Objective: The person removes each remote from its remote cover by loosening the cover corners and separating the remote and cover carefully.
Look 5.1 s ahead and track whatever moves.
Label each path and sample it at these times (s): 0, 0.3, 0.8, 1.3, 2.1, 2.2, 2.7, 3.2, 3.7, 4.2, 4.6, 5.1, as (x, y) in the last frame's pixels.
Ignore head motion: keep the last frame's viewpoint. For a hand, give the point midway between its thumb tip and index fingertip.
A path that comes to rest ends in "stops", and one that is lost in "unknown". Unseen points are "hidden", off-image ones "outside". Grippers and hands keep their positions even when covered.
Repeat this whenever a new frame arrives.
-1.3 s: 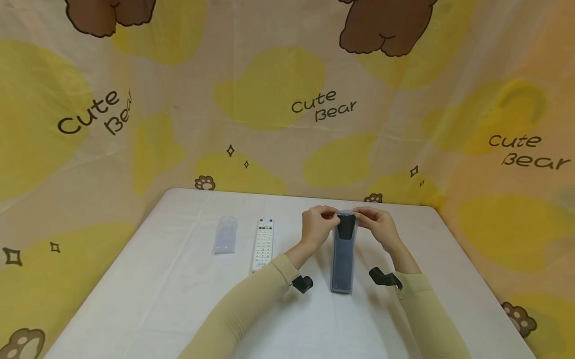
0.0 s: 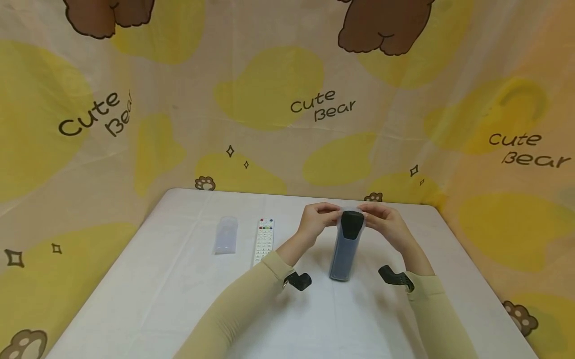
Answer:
translucent silicone remote cover: (345, 250) (346, 252) (344, 254) (344, 258) (345, 258) (344, 258) (344, 261) (344, 262) (343, 263) (342, 265) stops
left hand: (339, 212) (339, 215) (335, 221) (333, 229) (334, 229) (334, 230) (335, 237) (333, 241) (331, 247) (331, 252) (330, 255) (328, 259)
right hand: (358, 213) (358, 217) (356, 223) (356, 229) (358, 233) (357, 233) (357, 240) (355, 245) (353, 253) (352, 257) (350, 261) (350, 265)

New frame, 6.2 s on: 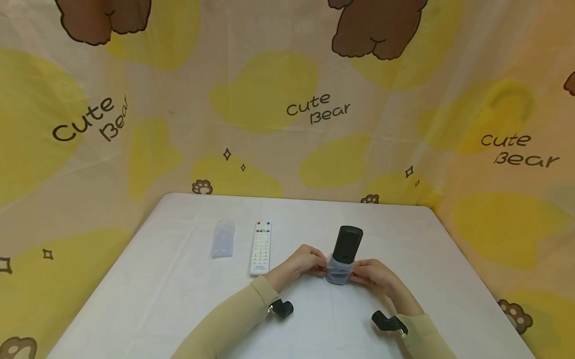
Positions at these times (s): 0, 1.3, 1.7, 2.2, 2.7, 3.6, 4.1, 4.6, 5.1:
black remote control: (344, 254) (345, 255) (344, 254) (343, 251) (342, 250) (349, 241) (351, 239) (352, 238) (356, 237)
translucent silicone remote cover: (339, 271) (339, 271) (339, 271) (339, 270) (339, 268) (332, 252) (330, 250) (327, 247) (328, 245)
left hand: (324, 266) (325, 268) (325, 268) (325, 266) (325, 265) (320, 250) (316, 249) (312, 247) (312, 245)
right hand: (345, 271) (346, 273) (346, 273) (353, 238) (351, 229) (364, 233) (368, 232) (371, 233) (377, 232)

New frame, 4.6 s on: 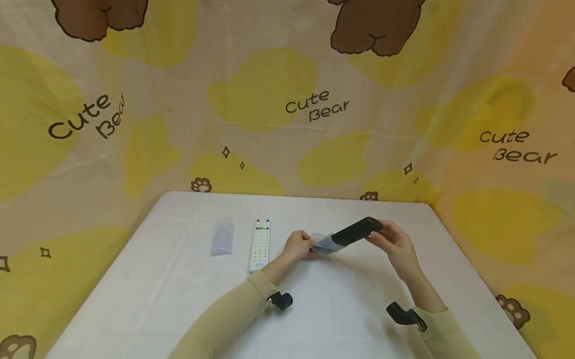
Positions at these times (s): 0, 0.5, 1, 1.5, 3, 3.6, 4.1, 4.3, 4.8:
black remote control: (350, 234) (355, 233) (356, 232) (354, 236) (351, 240) (355, 243) stops
translucent silicone remote cover: (326, 244) (327, 242) (327, 237) (325, 242) (320, 231) stops
left hand: (311, 243) (311, 242) (310, 236) (314, 236) (307, 225) stops
right hand: (369, 230) (375, 229) (377, 230) (377, 234) (375, 243) (378, 247) (381, 248) stops

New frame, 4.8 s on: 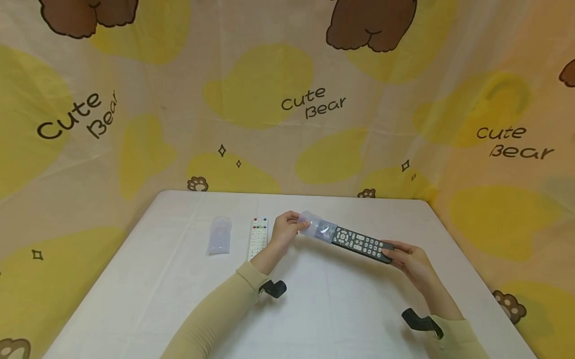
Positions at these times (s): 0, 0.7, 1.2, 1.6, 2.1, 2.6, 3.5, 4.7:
black remote control: (355, 242) (356, 243) (359, 244) (360, 244) (361, 246) (362, 245) (363, 246) (368, 244)
right hand: (380, 247) (381, 247) (383, 248) (384, 249) (384, 250) (385, 251) (385, 252) (392, 252)

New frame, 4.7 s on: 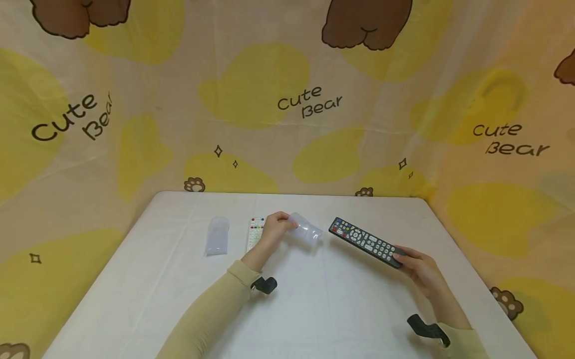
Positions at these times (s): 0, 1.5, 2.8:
translucent silicone remote cover: (306, 230) (313, 244) hidden
left hand: (291, 224) (305, 229) unknown
right hand: (389, 251) (376, 258) unknown

